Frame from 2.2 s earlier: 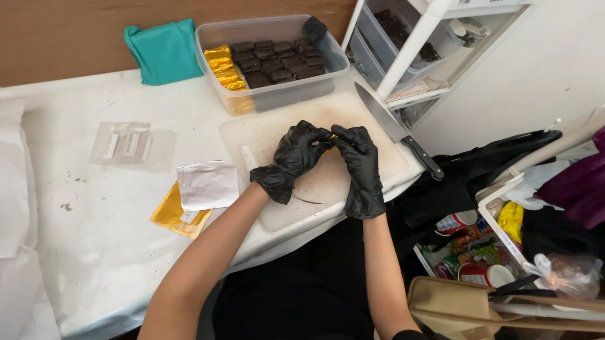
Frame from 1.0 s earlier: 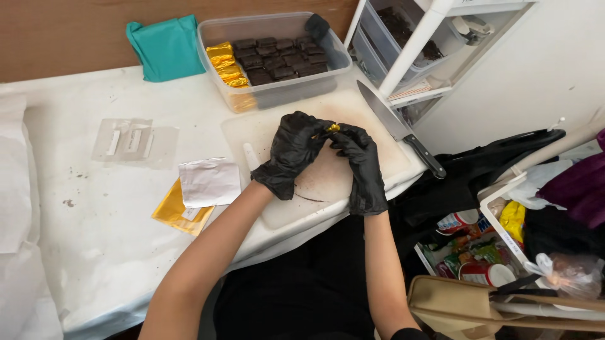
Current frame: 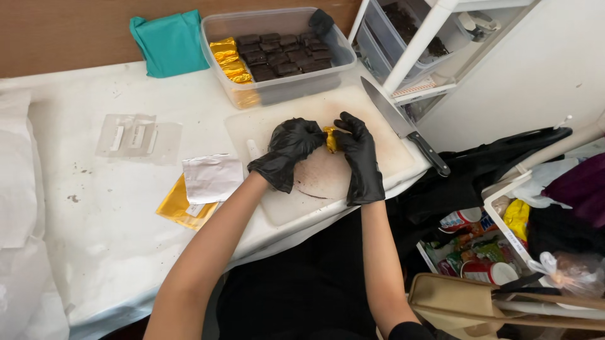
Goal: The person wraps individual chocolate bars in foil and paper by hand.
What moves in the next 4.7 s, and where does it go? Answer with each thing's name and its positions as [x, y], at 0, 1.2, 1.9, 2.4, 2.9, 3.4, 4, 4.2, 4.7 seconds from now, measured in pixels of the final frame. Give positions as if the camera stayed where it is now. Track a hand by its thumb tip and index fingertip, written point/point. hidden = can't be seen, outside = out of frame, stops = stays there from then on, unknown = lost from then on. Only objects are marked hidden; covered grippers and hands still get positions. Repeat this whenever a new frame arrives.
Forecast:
left hand: [333, 136]/[331, 124] [332, 141]/[329, 129] [332, 141]/[330, 129] [333, 145]/[330, 135] [328, 153]/[332, 142] [331, 155]/[332, 132] [328, 151]/[333, 143] [325, 142]/[331, 132] [329, 142]/[326, 124]
right hand: [334, 132]/[341, 114] [345, 141]/[343, 136] [325, 146]/[338, 146] [330, 149]/[333, 144] [344, 145]/[349, 134] [338, 147]/[343, 139] [343, 152]/[345, 141] [335, 156]/[342, 136] [333, 125]/[334, 126]

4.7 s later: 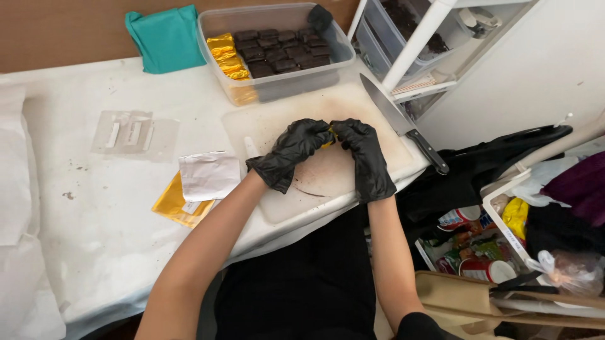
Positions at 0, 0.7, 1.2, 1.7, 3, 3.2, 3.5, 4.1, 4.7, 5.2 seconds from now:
gold-wrapped chocolate bar: [329, 138] [329, 134] [326, 134] [333, 123] [274, 57] [244, 59] [239, 68] [249, 92] stops
left hand: [329, 139]/[326, 122] [333, 129]/[335, 130] [334, 119]/[337, 114] [333, 133]/[333, 109] [244, 54]/[239, 46] [195, 72]/[203, 68] [196, 69]/[200, 64] [137, 68]/[146, 54] [157, 74]/[164, 62] [165, 74]/[177, 63]
right hand: [333, 122]/[333, 123] [331, 133]/[332, 119] [331, 125]/[334, 118] [349, 119]/[349, 116] [282, 64]/[287, 48] [249, 60]/[253, 48] [236, 70]/[241, 57] [220, 162]/[206, 134] [231, 192]/[216, 173] [226, 190]/[213, 175]

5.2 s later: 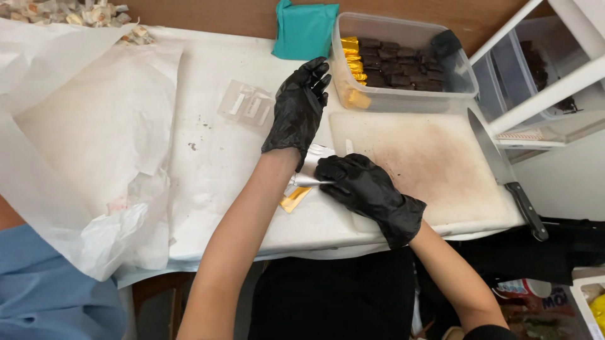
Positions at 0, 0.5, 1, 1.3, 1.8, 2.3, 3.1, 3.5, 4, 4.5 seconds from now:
gold and silver foil sheet: hidden hidden [317, 176] [336, 148] [400, 162] [461, 170] [451, 173] [446, 165] [443, 171] [427, 162]
left hand: [307, 66]/[319, 59] [321, 66]/[334, 61] [329, 72]/[342, 68] [355, 78]/[356, 77] [400, 147]/[392, 133] [411, 160]/[407, 139] [428, 183]/[443, 154] [427, 178]/[440, 162] [431, 175]/[436, 173] [413, 159]/[411, 140]
right hand: [325, 187]/[317, 169] [337, 176]/[332, 156] [328, 179]/[327, 168] [351, 151]/[351, 139] [418, 155]/[424, 149] [477, 177]/[483, 170] [454, 184]/[459, 176] [451, 190]/[445, 177] [451, 189]/[449, 178] [442, 188]/[437, 170]

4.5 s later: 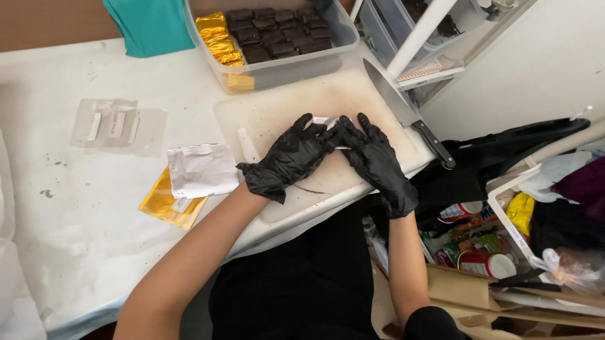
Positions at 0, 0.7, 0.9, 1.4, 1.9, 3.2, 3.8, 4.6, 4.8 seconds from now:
gold and silver foil sheet: [329, 127] [333, 131] [334, 130] [331, 132] [337, 132] [321, 138] [330, 134] [329, 132] [321, 134]
gold and silver foil sheet: hidden hidden hidden hidden hidden hidden [349, 141] [372, 89] [303, 84]
left hand: [317, 128]/[313, 108] [329, 149]/[329, 124] [336, 142]/[332, 120] [315, 141]/[318, 121] [294, 117]/[294, 96] [326, 153]/[317, 146] [328, 134]/[323, 125] [307, 126]/[310, 135] [305, 124]/[306, 127]
right hand: [345, 150]/[337, 133] [344, 145]/[342, 130] [341, 143]/[340, 129] [339, 141]/[340, 128] [338, 143]/[340, 132] [332, 136]/[315, 121] [348, 139]/[341, 132] [382, 89]/[379, 74] [311, 101]/[316, 80]

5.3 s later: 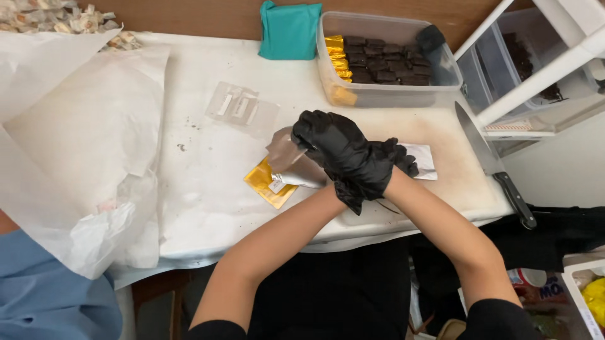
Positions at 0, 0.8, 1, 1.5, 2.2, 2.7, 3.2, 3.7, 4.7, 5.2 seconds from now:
gold and silver foil sheet: [418, 161] [423, 157] [422, 157] [416, 153] [421, 170] [431, 154] [461, 144] [431, 154] [420, 160] [415, 157]
gold and silver foil sheet: [288, 151] [314, 177] stops
gold and silver foil sheet: hidden hidden hidden hidden hidden [402, 162] [412, 159] [385, 129] [295, 156] [295, 156]
left hand: [383, 136]/[400, 140] [414, 146]/[414, 157] [409, 144]/[411, 149] [405, 135]/[399, 131] [414, 147]/[410, 132] [409, 145]/[408, 130] [380, 129]/[398, 138] [364, 138]/[371, 123] [412, 184]/[416, 151] [412, 182]/[415, 150]
right hand: [305, 132]/[304, 134] [430, 152]/[441, 150] [430, 157]/[438, 154] [441, 160]/[437, 157] [428, 146]/[425, 146] [434, 158]/[437, 155] [465, 143]/[473, 143] [441, 152]/[452, 143] [434, 159]/[446, 141] [413, 175]/[423, 147]

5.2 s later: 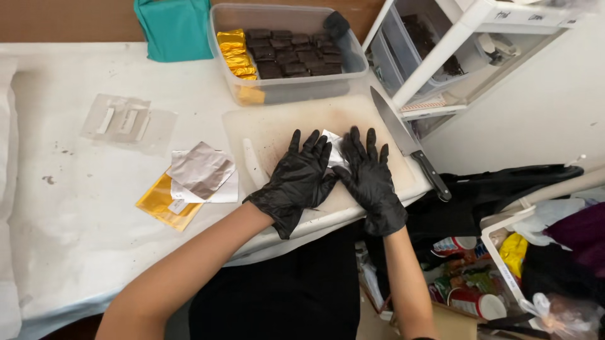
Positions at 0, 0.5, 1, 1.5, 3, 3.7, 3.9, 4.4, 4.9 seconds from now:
left hand: [334, 177]/[333, 145] [325, 187]/[325, 150] [328, 177]/[322, 142] [330, 176]/[325, 142] [326, 181]/[328, 147] [318, 172]/[326, 144] [322, 176]/[338, 151] [325, 177]/[342, 153] [327, 177]/[339, 149]
right hand: [334, 170]/[340, 140] [336, 165]/[344, 131] [326, 42]/[325, 18] [325, 47]/[330, 20] [342, 160]/[349, 145] [360, 138]/[363, 127] [341, 143]/[345, 128] [335, 145]/[337, 131] [341, 159]/[342, 144]

